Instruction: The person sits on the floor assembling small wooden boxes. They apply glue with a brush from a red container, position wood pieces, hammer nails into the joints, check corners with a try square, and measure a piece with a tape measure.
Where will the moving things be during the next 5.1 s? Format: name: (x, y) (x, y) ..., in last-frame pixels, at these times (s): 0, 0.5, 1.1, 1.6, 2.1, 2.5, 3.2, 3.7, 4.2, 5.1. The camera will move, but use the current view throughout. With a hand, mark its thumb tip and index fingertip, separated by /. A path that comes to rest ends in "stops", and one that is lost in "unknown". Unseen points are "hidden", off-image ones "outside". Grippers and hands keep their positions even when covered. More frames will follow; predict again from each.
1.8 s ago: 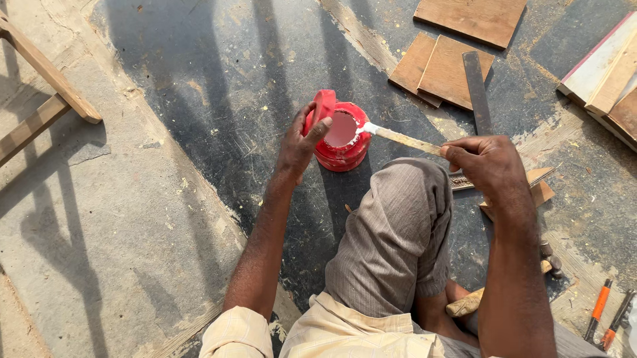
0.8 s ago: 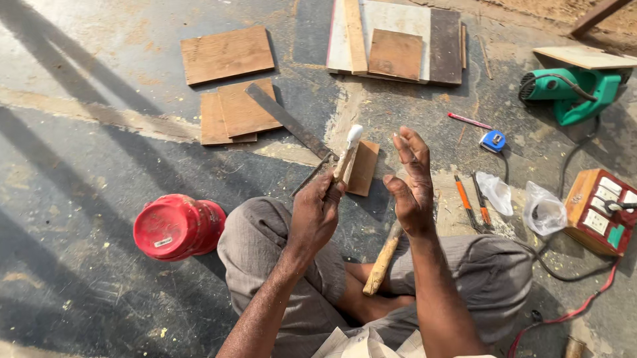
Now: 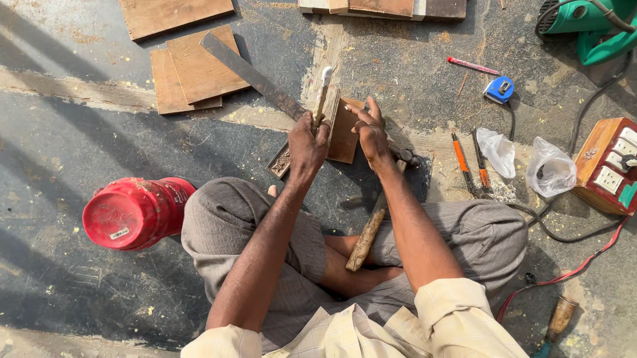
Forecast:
wooden glue applicator stick: (321, 99) (330, 103) (324, 105) (323, 103) (324, 101) (323, 101) (326, 100) (336, 107) (328, 114) (328, 113)
left hand: (327, 122)/(320, 117) (333, 127)/(328, 116) (331, 129)/(326, 117) (331, 129)/(326, 117) (332, 127)/(327, 115) (333, 126)/(327, 114) (333, 124)/(326, 111) (331, 129)/(327, 119) (332, 133)/(324, 127) (333, 134)/(326, 127)
right hand: (355, 120)/(347, 101) (341, 117)/(338, 102) (354, 130)/(345, 109) (352, 155)/(342, 128) (361, 142)/(347, 118) (353, 154)/(337, 136) (367, 153)/(344, 136) (371, 109)/(350, 84) (348, 154)/(341, 128) (356, 169)/(345, 160)

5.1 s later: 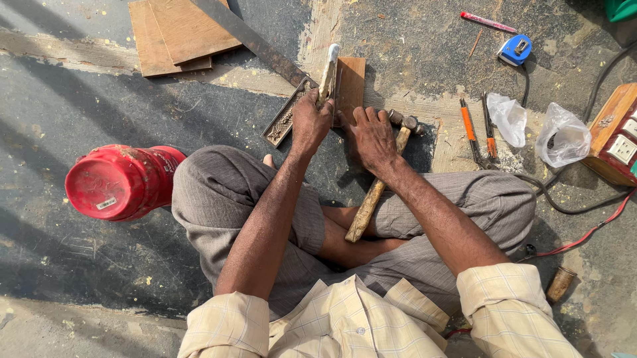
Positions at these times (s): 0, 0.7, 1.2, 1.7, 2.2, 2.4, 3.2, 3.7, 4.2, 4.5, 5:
red container lid: (101, 187) (101, 187) (101, 187) (101, 187) (101, 187) (101, 187) (111, 141) (43, 167) (108, 157) (89, 185) (89, 185)
wooden glue applicator stick: (327, 76) (327, 78) (327, 79) (327, 78) (326, 78) (328, 76) (146, 43) (151, 104) (128, 138) (145, 144) (145, 144)
joined plywood box pieces: (348, 89) (347, 89) (347, 95) (346, 95) (348, 86) (328, 80) (328, 80) (328, 80) (328, 80) (332, 68) (345, 72)
left hand: (333, 100)/(326, 92) (332, 101)/(323, 93) (333, 101)/(320, 89) (334, 100)/(322, 89) (332, 102)/(326, 96) (336, 94)/(327, 88) (159, 131)/(76, 121) (50, 158)/(47, 139) (157, 154)/(88, 139) (138, 170)/(48, 160) (313, 88)/(313, 88)
right hand: (357, 138)/(345, 128) (354, 97)/(355, 97) (354, 66)/(342, 50) (351, 82)/(354, 82) (362, 122)/(360, 121) (366, 144)/(365, 142) (216, 77)/(208, 59) (204, 96)/(207, 77) (132, 131)/(127, 109) (301, 68)/(306, 83) (338, 82)/(348, 84)

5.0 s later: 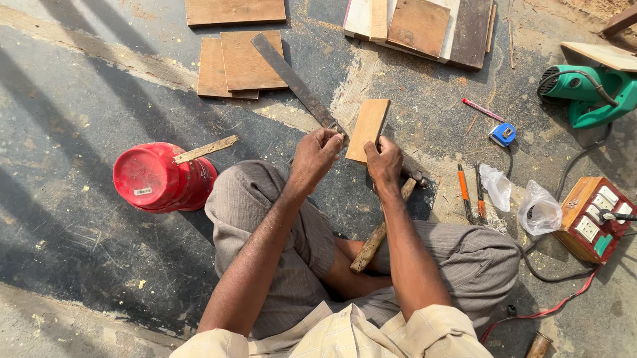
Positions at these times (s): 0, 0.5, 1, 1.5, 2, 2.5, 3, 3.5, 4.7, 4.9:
joined plywood box pieces: (368, 129) (381, 138) (371, 157) (400, 143) (411, 131) (383, 167) (381, 167) (377, 175) (386, 166) (386, 166)
blue tape measure: (503, 134) (503, 134) (503, 134) (503, 134) (503, 134) (503, 134) (503, 134) (503, 136) (384, 209) (394, 223)
left hand: (342, 136)/(340, 137) (353, 170)/(358, 160) (349, 155)/(348, 156) (340, 148)/(337, 142) (348, 157)/(344, 152) (340, 157)/(340, 151) (366, 182)/(353, 172) (369, 196)/(359, 190) (371, 199)/(375, 193) (388, 211)/(384, 214)
right hand: (360, 136)/(367, 140) (380, 166)/(376, 146) (421, 155)/(418, 140) (415, 159)/(427, 149) (414, 145)/(428, 142) (393, 181)/(403, 177) (387, 189)/(397, 183) (481, 133)/(516, 126) (365, 219)/(383, 190) (386, 227)/(393, 208)

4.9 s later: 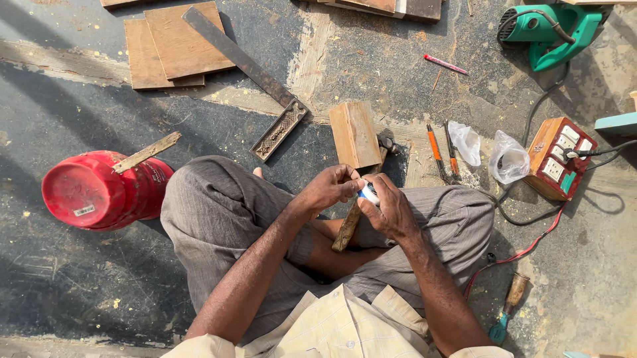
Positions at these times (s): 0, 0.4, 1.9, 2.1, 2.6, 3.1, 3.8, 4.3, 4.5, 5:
joined plywood box pieces: (354, 135) (354, 135) (354, 126) (350, 121) (348, 127) (345, 127) (338, 136) (337, 136) (335, 134) (348, 115)
blue tape measure: (368, 193) (418, 185) (419, 155) (427, 164) (420, 163) (417, 159) (370, 164) (369, 164) (369, 161) (389, 137)
left hand: (361, 181)/(358, 184) (331, 149)/(335, 159) (328, 147)/(328, 129) (320, 145)/(325, 128) (315, 149)/(320, 133) (314, 150)/(318, 134) (314, 161)/(313, 151) (328, 108)/(324, 93) (326, 106)/(325, 97) (322, 97)/(325, 90)
right hand: (361, 198)/(366, 177) (408, 168)/(404, 167) (406, 141)/(401, 142) (409, 150)/(408, 150) (399, 151)/(398, 153) (397, 147)/(396, 152) (352, 146)/(348, 150) (354, 147)/(348, 152) (357, 144)/(351, 147) (375, 123)/(372, 123)

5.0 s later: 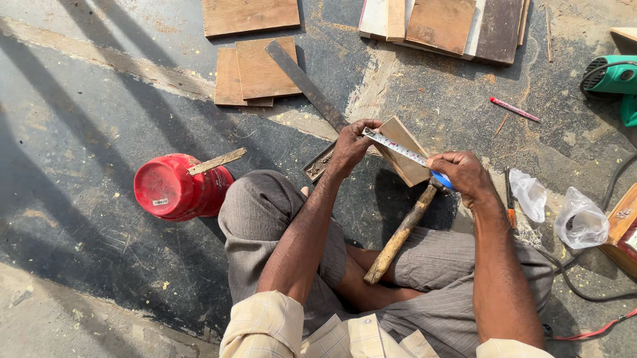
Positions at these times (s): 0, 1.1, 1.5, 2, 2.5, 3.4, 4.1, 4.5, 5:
joined plywood box pieces: (402, 151) (385, 153) (386, 158) (382, 163) stops
blue tape measure: (442, 179) (460, 228) (455, 231) (441, 236) (437, 224) (445, 237) (429, 213) stops
left hand: (378, 131)/(382, 124) (386, 155)/(393, 136) (395, 160)/(398, 137) (393, 160)/(393, 149) (389, 164)/(394, 135) (390, 161)/(390, 147) stops
right hand: (429, 162)/(425, 162) (451, 205)/(443, 210) (445, 208)/(438, 215) (435, 211)/(427, 220) (428, 201)/(419, 209) (435, 211)/(426, 221) (422, 187)/(414, 199) stops

